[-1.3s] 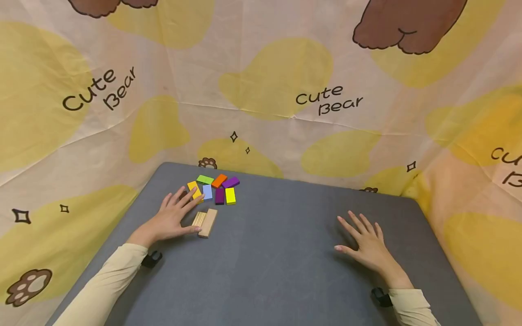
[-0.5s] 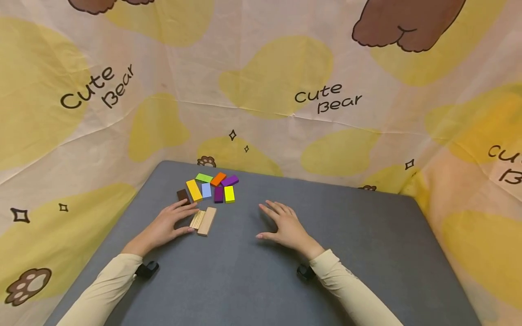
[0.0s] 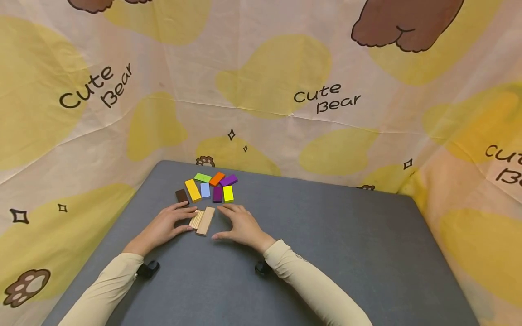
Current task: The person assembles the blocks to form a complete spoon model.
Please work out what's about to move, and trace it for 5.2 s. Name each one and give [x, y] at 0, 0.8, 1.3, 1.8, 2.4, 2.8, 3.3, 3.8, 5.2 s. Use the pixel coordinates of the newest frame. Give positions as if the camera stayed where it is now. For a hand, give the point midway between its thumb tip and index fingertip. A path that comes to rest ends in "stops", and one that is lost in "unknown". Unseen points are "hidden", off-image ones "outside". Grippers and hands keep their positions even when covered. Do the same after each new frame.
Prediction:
long plain wooden block: [206, 221] [205, 221] [207, 220] [221, 224] [258, 234] [278, 231] [294, 230] stops
right hand: [211, 222] [200, 222] [203, 221] [218, 224] [255, 236] [276, 233] [292, 231] stops

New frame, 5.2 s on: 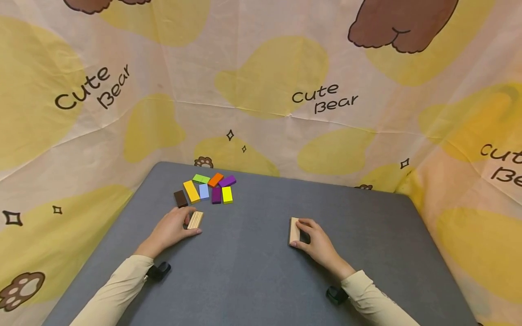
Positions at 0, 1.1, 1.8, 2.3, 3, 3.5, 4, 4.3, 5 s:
short striped wooden block: [195, 220] [228, 211] [253, 202] [271, 203] [291, 207] [295, 212] stops
left hand: [195, 221] [227, 212] [250, 204] [267, 204] [287, 209] [290, 213] [291, 215] [291, 215] [245, 193]

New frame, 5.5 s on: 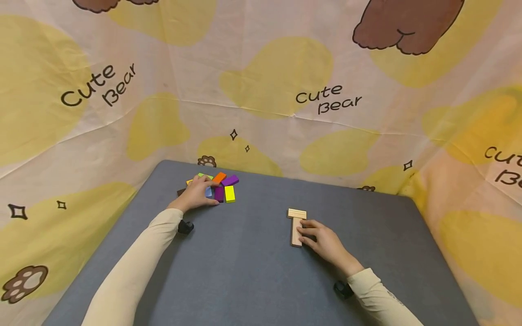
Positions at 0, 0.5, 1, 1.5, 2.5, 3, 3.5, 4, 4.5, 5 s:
dark purple block: [219, 193] [218, 191] [267, 228] [293, 262] [295, 258] stops
left hand: [216, 194] [217, 193] [263, 229] [291, 263] [293, 259] [293, 259] [273, 220] [231, 181] [227, 178] [227, 180]

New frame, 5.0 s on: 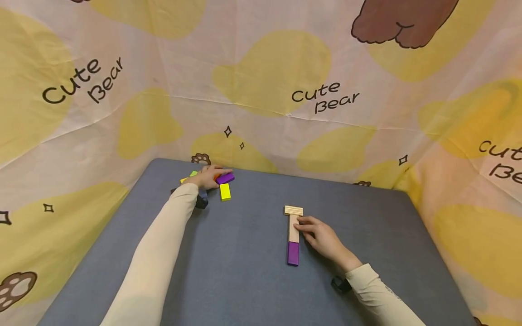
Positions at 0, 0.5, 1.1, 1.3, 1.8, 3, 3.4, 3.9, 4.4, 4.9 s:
bright violet block: [225, 178] [226, 178] [254, 191] [275, 229] [292, 285] [294, 279] stops
left hand: [222, 178] [222, 178] [249, 192] [271, 229] [289, 287] [290, 281] [290, 282] [288, 281] [259, 225] [194, 178]

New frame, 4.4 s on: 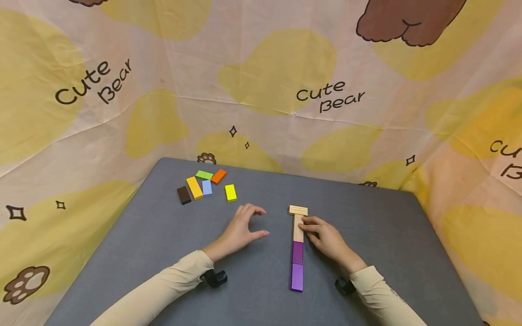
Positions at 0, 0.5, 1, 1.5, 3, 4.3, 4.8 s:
long golden yellow block: [194, 187] [194, 187] [194, 187] [194, 187] [196, 187] [275, 200] [294, 197]
left hand: [263, 224] [199, 177] [185, 178] [187, 179] [183, 181] [261, 198] [281, 196]

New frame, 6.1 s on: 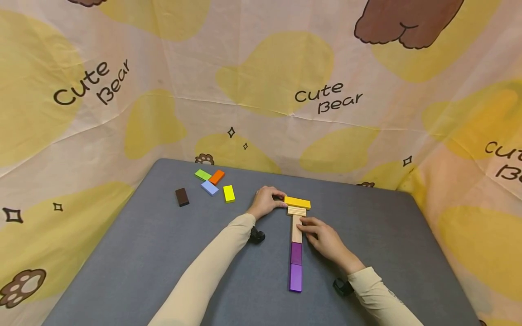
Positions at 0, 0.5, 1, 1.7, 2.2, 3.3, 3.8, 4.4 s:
small lemon yellow block: [229, 193] [229, 193] [229, 193] [229, 193] [229, 193] [251, 189] [269, 187] [279, 185]
left hand: [284, 201] [283, 202] [283, 202] [272, 199] [224, 193] [247, 191] [264, 188] [275, 186]

